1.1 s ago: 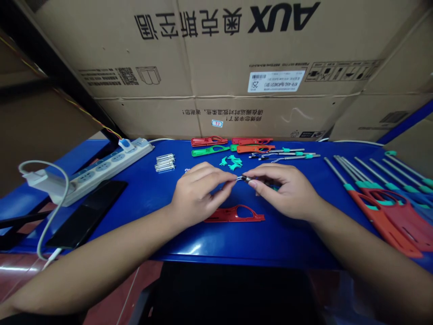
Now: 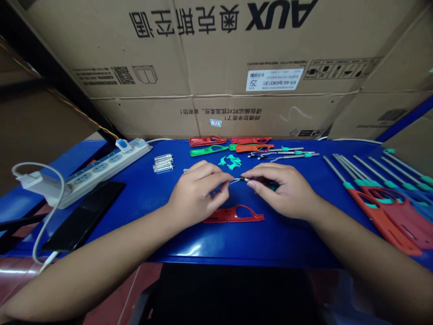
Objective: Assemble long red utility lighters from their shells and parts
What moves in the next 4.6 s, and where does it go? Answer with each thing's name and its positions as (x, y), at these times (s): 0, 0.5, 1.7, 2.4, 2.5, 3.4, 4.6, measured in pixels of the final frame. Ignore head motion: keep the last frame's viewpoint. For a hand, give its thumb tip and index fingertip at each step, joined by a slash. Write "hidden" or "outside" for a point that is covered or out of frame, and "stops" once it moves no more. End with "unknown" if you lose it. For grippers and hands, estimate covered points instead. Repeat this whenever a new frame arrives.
metal lighter tube with teal collar and wired igniter: (249, 180) (248, 183) (250, 181) (249, 184) (251, 178) (260, 169) (261, 187)
left hand: (228, 182)/(235, 180) (231, 187)/(237, 183) (231, 185)/(234, 186) (242, 199)/(234, 182) (243, 204)/(226, 184) (227, 178)/(226, 166) (234, 190)/(237, 191)
right hand: (250, 183)/(241, 180) (251, 187)/(240, 183) (255, 185)/(244, 181) (253, 188)/(241, 184) (257, 180)/(246, 177) (263, 173)/(257, 167) (265, 190)/(254, 189)

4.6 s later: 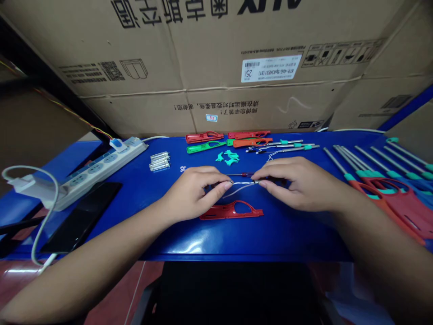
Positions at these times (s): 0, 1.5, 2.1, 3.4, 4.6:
red lighter shell half: (231, 211) (230, 211) (227, 212) (219, 212) (236, 209)
metal lighter tube with teal collar and wired igniter: (258, 181) (263, 214) (255, 212) (256, 209) (266, 211)
left hand: (230, 186)/(234, 187) (232, 196)/(238, 196) (231, 199)/(231, 199) (222, 220)/(224, 209) (247, 217)/(250, 207)
right hand: (262, 185)/(251, 184) (268, 218)/(258, 215) (251, 209)/(245, 205) (237, 207)/(229, 210) (271, 213)/(261, 213)

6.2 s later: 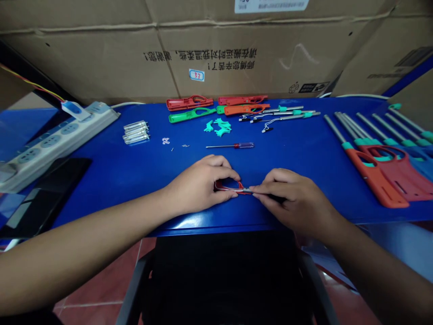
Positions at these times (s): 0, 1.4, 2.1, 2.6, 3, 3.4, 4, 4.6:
metal lighter tube with teal collar and wired igniter: (254, 191) (252, 188) (252, 190) (252, 188) (251, 189) (252, 189) (252, 184) (249, 183)
left hand: (236, 193)/(242, 182) (229, 193)/(231, 189) (233, 193)/(243, 192) (233, 192)/(244, 190) (233, 193)/(244, 191) (233, 193)/(244, 192) (224, 190)/(227, 190) (221, 190)/(224, 191)
right hand: (259, 193)/(248, 192) (253, 187)/(246, 191) (257, 191)/(246, 190) (260, 188)/(249, 191) (258, 188)/(247, 192) (259, 189)/(248, 194) (254, 184)/(246, 183) (240, 186)/(237, 190)

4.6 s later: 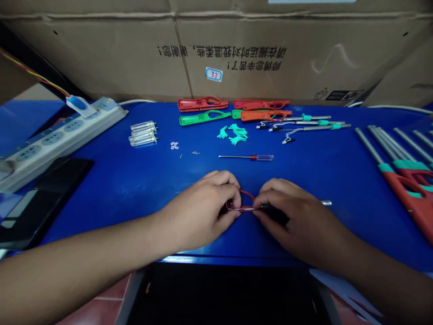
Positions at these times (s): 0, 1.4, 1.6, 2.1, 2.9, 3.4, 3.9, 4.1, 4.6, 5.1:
metal lighter tube with teal collar and wired igniter: (271, 207) (269, 208) (269, 209) (269, 209) (274, 210) (275, 214) (276, 215) (275, 215) (277, 217) (280, 217)
left hand: (236, 211)/(239, 212) (230, 214)/(236, 209) (230, 213)/(237, 208) (229, 213)/(238, 212) (236, 218)/(234, 217) (232, 216)/(233, 217) (231, 210)/(231, 213) (231, 210)/(231, 211) (228, 210)/(240, 219) (232, 218)/(240, 221)
right hand: (259, 209)/(254, 212) (244, 210)/(241, 212) (245, 209)/(242, 212) (244, 211)/(244, 213) (251, 213)/(249, 209) (259, 216)/(254, 215) (260, 221)/(253, 219) stops

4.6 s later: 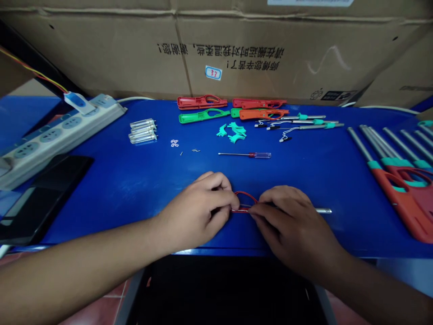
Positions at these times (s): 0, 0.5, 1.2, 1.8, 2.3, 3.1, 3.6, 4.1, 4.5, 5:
left hand: (227, 205)/(239, 213) (232, 212)/(239, 215) (233, 212)/(237, 216) (230, 214)/(236, 217) (234, 213)/(236, 218) (232, 216)/(244, 220) (231, 216)/(244, 225) stops
right hand: (258, 213)/(251, 214) (260, 214)/(252, 212) (265, 212)/(261, 212) (264, 210)/(260, 214) (267, 214)/(253, 211) (263, 218)/(252, 215) (269, 216)/(260, 213) (260, 219)/(250, 217) (260, 220)/(252, 218) (263, 219)/(253, 218)

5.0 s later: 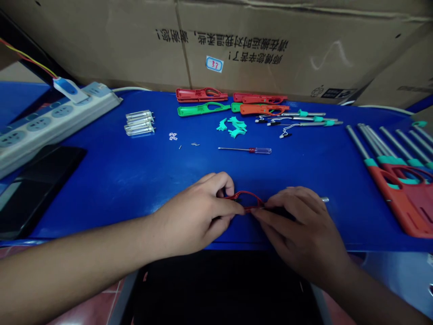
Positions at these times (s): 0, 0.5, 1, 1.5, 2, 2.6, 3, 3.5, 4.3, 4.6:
red lighter shell half: (233, 202) (233, 201) (225, 190) (226, 191) (222, 192) (222, 192) (222, 192) (224, 189) stops
metal lighter tube with teal collar and wired igniter: (275, 207) (276, 207) (273, 191) (273, 191) (273, 191) (273, 191) (273, 191) (273, 191) hidden hidden
teal plastic trigger piece: hidden hidden hidden hidden (240, 140) (238, 170) (242, 176) (241, 186) stops
left hand: (231, 212)/(245, 217) (231, 213)/(246, 214) (222, 206)/(242, 200) (226, 206)/(244, 200) (219, 150)/(224, 147) (241, 165)/(235, 167) (237, 174)/(232, 168) (220, 199)/(232, 189) (219, 199)/(230, 203) (223, 198)/(233, 195)
right hand: (262, 213)/(253, 213) (262, 214)/(254, 214) (293, 133)/(286, 134) (274, 125)/(266, 121) (242, 142)/(240, 139) (245, 172)/(237, 160) (253, 181)/(248, 185) (253, 190)/(251, 197) (248, 194)/(250, 203) (250, 194)/(249, 202)

